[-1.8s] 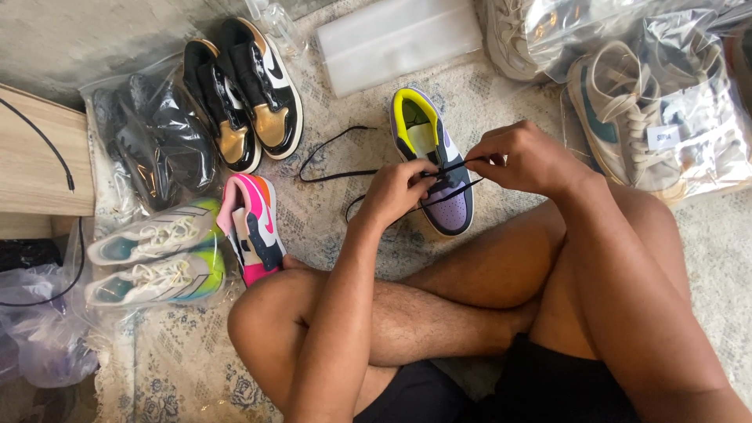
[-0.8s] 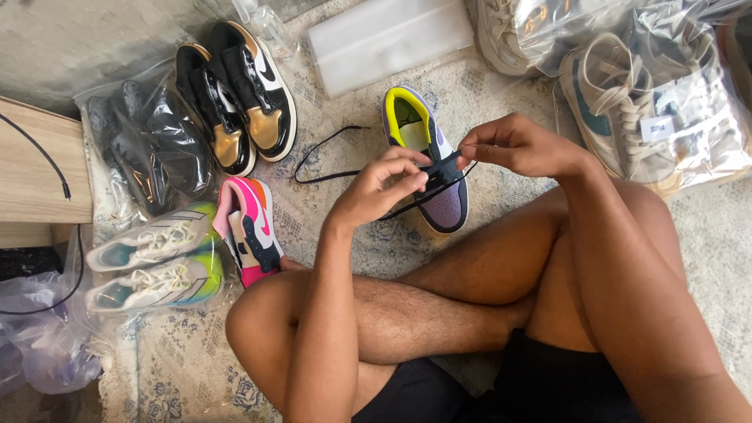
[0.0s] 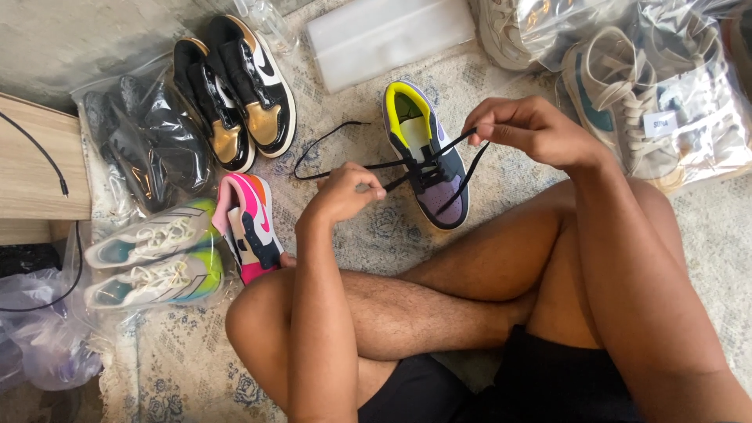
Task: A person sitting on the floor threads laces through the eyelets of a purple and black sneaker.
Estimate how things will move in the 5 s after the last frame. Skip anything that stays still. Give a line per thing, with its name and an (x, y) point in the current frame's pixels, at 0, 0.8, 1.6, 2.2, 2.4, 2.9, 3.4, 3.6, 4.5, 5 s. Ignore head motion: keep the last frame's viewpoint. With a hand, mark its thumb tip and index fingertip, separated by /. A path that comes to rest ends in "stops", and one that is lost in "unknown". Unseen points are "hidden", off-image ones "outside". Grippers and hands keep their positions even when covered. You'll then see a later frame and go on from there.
black shoelace: (428, 162) (430, 178) (421, 158) (420, 179) (419, 174) (431, 171) (428, 165) (434, 169) stops
left hand: (384, 194)/(381, 199) (400, 178)/(402, 158) (372, 163)/(368, 185) (356, 236)/(355, 241) (361, 209)/(357, 203) (435, 173)/(437, 181) (441, 171)/(434, 187) (446, 174)/(446, 167) (427, 164)/(428, 154) (429, 168)/(429, 159)
right hand: (479, 130)/(473, 147) (471, 142)/(468, 150) (469, 145)/(468, 161) (478, 148)/(478, 147) (476, 152)/(472, 151) (451, 154)/(452, 148) (432, 156)/(435, 169) (445, 154)/(442, 162) (455, 148)/(453, 157) (455, 155)/(460, 165)

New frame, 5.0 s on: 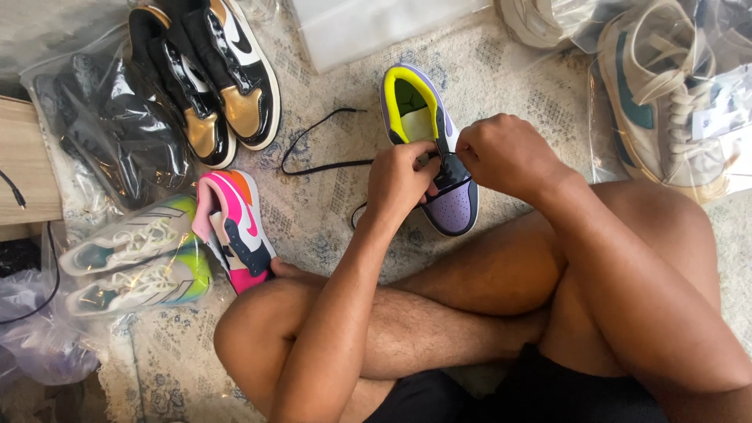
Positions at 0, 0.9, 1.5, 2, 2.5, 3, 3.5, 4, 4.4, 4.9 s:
left hand: (438, 165)/(439, 151) (433, 159)/(440, 152) (422, 161)/(420, 162) (423, 166)/(419, 154) (437, 160)/(441, 155) (444, 160)/(432, 161) (440, 158)/(429, 162) (425, 148)/(421, 152) (435, 162)/(434, 150) (434, 156)/(428, 155)
right hand: (471, 148)/(475, 159) (462, 145)/(459, 153) (441, 166)/(454, 148) (456, 154)/(455, 155) (454, 152)/(463, 162) (457, 159)/(463, 160) (454, 160)/(462, 163) (450, 162)/(460, 160) stops

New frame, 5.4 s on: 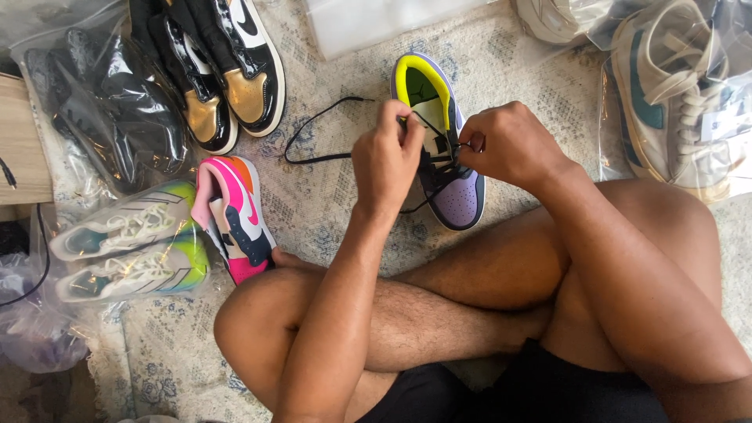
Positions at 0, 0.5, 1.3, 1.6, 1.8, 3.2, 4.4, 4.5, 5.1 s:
black shoelace: (439, 153) (425, 145) (450, 148) (450, 148) (452, 146) (453, 156) (434, 146) (433, 147) (434, 156)
left hand: (411, 117)/(407, 114) (291, 106)/(290, 105) (433, 151)/(435, 135) (428, 146)/(424, 142) (427, 150)/(424, 143) (447, 147)/(440, 148) (383, 114)/(378, 122) (384, 117)/(378, 125) (411, 119)/(410, 96)
right hand: (465, 149)/(468, 146) (477, 142)/(469, 120) (507, 92)/(501, 85) (502, 98)/(500, 94) (493, 108)/(492, 102) (467, 145)/(464, 144) (462, 151)/(457, 140) (460, 157)/(457, 140) (465, 152)/(463, 143)

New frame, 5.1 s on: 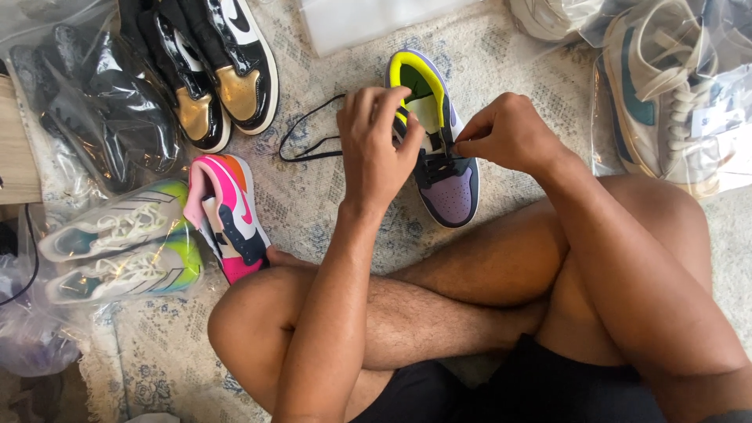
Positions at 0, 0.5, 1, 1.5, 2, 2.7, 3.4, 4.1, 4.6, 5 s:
black shoelace: (432, 153) (436, 154) (444, 149) (451, 155) (444, 150) (437, 141) (437, 140) (433, 147) (441, 154) (445, 154)
left hand: (410, 115)/(410, 92) (423, 118)/(429, 110) (443, 146)/(438, 137) (441, 141)/(436, 143) (427, 126)/(426, 133) (412, 110)/(414, 107) (413, 113)/(408, 111) (448, 145)/(437, 145) (442, 149)/(440, 147) (441, 131)/(431, 141)
right hand: (463, 149)/(461, 141) (466, 143)/(465, 143) (466, 140)/(466, 144) (463, 143)/(463, 147) (464, 146)/(467, 142) (465, 150)/(465, 152) (465, 137)/(440, 98) (466, 127)/(440, 99) stops

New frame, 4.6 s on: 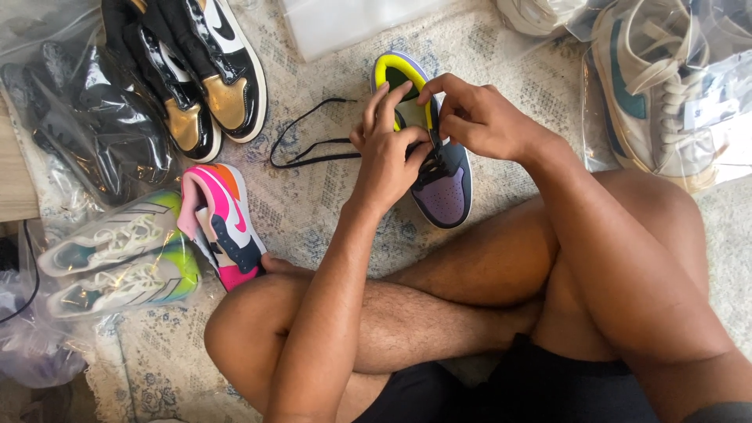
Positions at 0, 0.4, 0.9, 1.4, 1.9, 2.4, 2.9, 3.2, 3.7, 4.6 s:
black shoelace: (428, 155) (432, 155) (426, 159) (428, 174) (436, 159) (411, 161) (415, 165) (410, 168) (397, 177) (416, 167)
left hand: (429, 150)/(426, 148) (427, 133)/(418, 142) (423, 145)/(418, 152) (415, 206)/(434, 200) (410, 155)/(381, 150) (405, 155)/(388, 154) (395, 168)/(397, 166) (394, 168)/(399, 176) (369, 179)/(385, 192) (382, 174)/(374, 163)
right hand: (450, 127)/(424, 103) (451, 124)/(426, 99) (461, 137)/(419, 103) (444, 159)/(434, 170) (497, 158)/(495, 175) (424, 161)/(441, 160) (434, 162)/(439, 164) (421, 151)/(425, 160) (446, 139)/(445, 159) (448, 155)/(447, 144)

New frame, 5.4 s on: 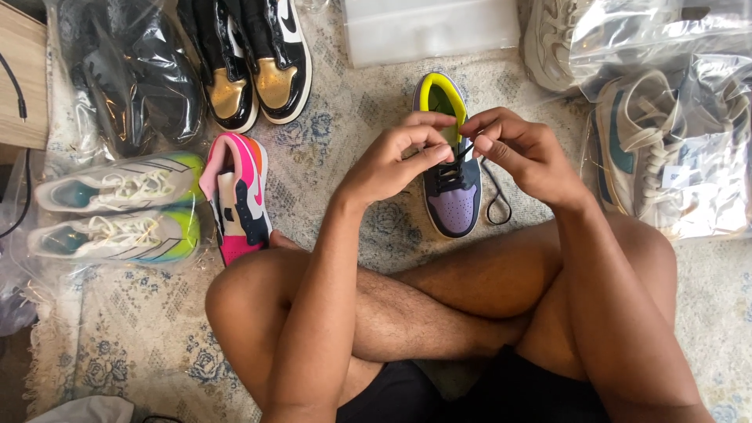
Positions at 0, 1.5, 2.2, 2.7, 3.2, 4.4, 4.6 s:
black shoelace: (461, 160) (478, 131) (477, 129) (476, 128) (474, 130) (465, 134) (460, 140)
left hand: (451, 152)/(452, 159) (476, 124)/(477, 120) (470, 116)/(472, 107) (472, 119)/(474, 104) (478, 123)/(483, 118) (464, 117)/(483, 128) (471, 114)/(490, 119)
right hand: (480, 144)/(474, 155) (492, 117)/(489, 116) (491, 114)/(491, 114) (486, 114)/(484, 110) (485, 118)/(483, 115) (474, 136)/(477, 125) (478, 152)/(480, 123)

